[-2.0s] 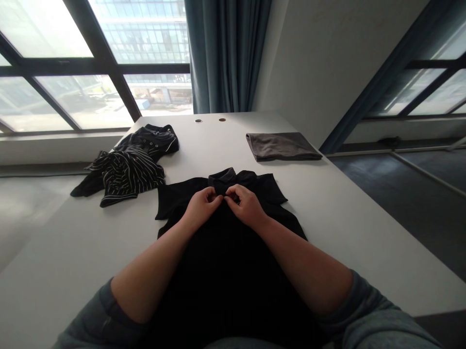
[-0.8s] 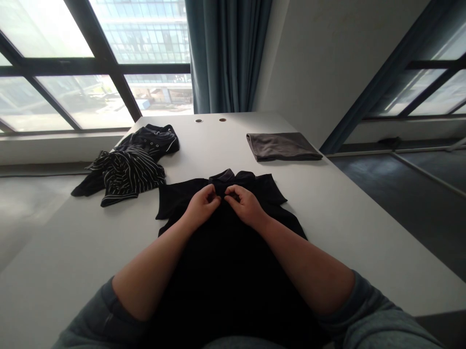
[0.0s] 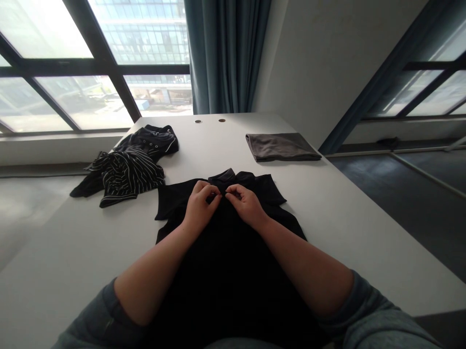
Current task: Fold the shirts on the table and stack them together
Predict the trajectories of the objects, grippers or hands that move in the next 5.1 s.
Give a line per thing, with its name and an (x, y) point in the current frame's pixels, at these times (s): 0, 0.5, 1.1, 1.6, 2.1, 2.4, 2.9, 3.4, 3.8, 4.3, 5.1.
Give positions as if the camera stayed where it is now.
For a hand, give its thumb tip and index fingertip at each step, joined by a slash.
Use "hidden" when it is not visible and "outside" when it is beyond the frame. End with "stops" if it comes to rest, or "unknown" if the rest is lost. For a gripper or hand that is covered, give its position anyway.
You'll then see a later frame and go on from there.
left hand: (219, 196)/(219, 195) (220, 195)/(222, 197) (219, 198)/(220, 198) (222, 198)/(220, 197) (220, 200)/(218, 198) (217, 200)/(214, 202) (219, 200)/(215, 202) (221, 202)/(217, 203) (222, 204)/(218, 205) (221, 199)/(213, 198) (224, 197)/(225, 196)

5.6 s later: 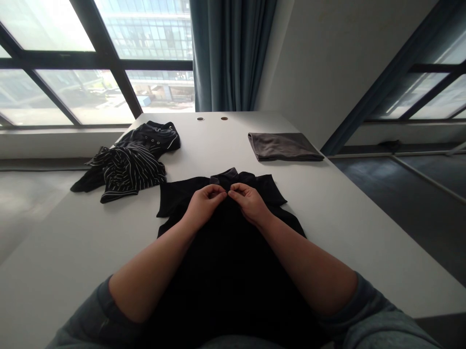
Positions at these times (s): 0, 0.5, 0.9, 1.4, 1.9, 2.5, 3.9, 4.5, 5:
left hand: (227, 194)/(226, 195) (222, 196)/(225, 196) (227, 193)/(223, 195) (228, 198)/(227, 197) (226, 197)/(225, 193) (221, 208)/(221, 204) (222, 208)/(227, 201) (221, 202)/(223, 198) (221, 203)/(224, 202)
right hand: (228, 192)/(229, 193) (228, 194)/(229, 196) (227, 193)/(232, 196) (229, 191)/(234, 191) (233, 190)/(231, 197) (237, 193)/(229, 188) (236, 202)/(230, 201) (235, 205)/(232, 205) (231, 207)/(229, 209)

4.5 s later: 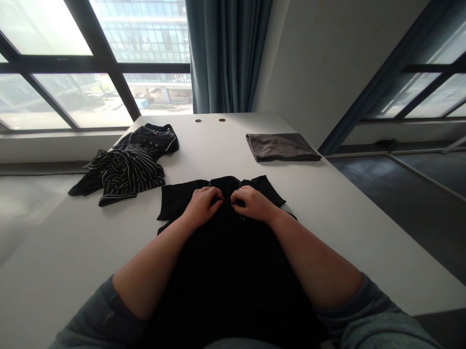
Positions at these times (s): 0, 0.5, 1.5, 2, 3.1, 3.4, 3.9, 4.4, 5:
right hand: (234, 205)/(231, 206) (230, 207)/(228, 210) (229, 201)/(226, 203) (229, 201)/(227, 203) (228, 202)/(229, 202) (228, 202)/(226, 205) (230, 196)/(229, 201) (228, 197)/(229, 203) (228, 199)/(227, 203)

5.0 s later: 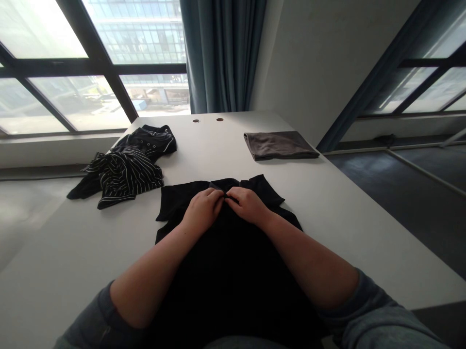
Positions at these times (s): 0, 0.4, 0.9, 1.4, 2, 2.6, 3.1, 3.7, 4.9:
right hand: (226, 199)/(225, 203) (224, 197)/(224, 200) (226, 197)/(224, 198) (226, 198)/(226, 199) (224, 200)/(225, 202) (227, 195)/(227, 199) (225, 196)/(227, 199) (225, 194)/(227, 193) (228, 197)/(225, 197)

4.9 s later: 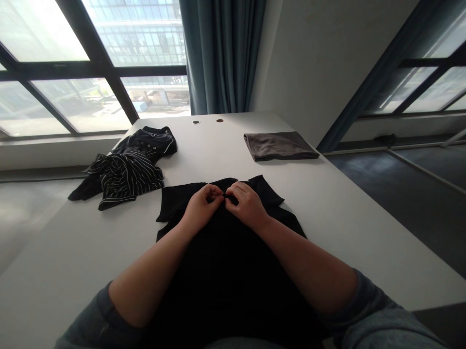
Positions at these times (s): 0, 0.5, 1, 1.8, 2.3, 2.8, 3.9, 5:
black collared shirt: (229, 268) (230, 268) (230, 268) (229, 269) (233, 256) (230, 241) stops
left hand: (223, 198)/(222, 194) (222, 200)/(225, 190) (221, 200)/(221, 193) (206, 193)/(209, 180) (203, 166)/(203, 165) (200, 151)/(202, 144) (215, 175)/(213, 165) (215, 169)/(214, 166)
right hand: (228, 198)/(225, 198) (228, 198)/(227, 203) (228, 196)/(226, 199) (241, 202)/(229, 185) (241, 170)/(239, 168) (232, 150)/(234, 143) (234, 172)/(230, 163) (234, 163)/(228, 163)

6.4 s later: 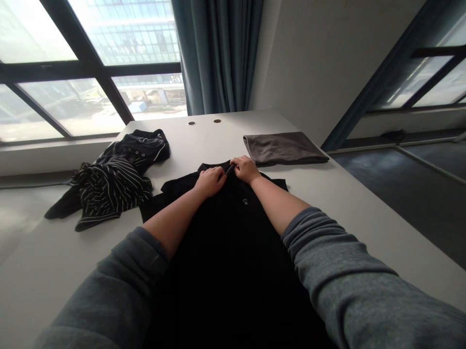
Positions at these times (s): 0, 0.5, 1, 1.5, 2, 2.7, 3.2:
left hand: (223, 174)/(223, 175) (205, 164)/(204, 162) (202, 156)/(202, 154) (196, 157)/(197, 156) (208, 168)/(212, 165) (210, 181)/(212, 176) (211, 185)/(215, 180)
right hand: (235, 167)/(230, 165) (234, 164)/(229, 154) (233, 160)/(233, 158) (239, 165)/(224, 161) (234, 163)/(229, 160) (220, 178)/(215, 177) (219, 181)/(215, 182)

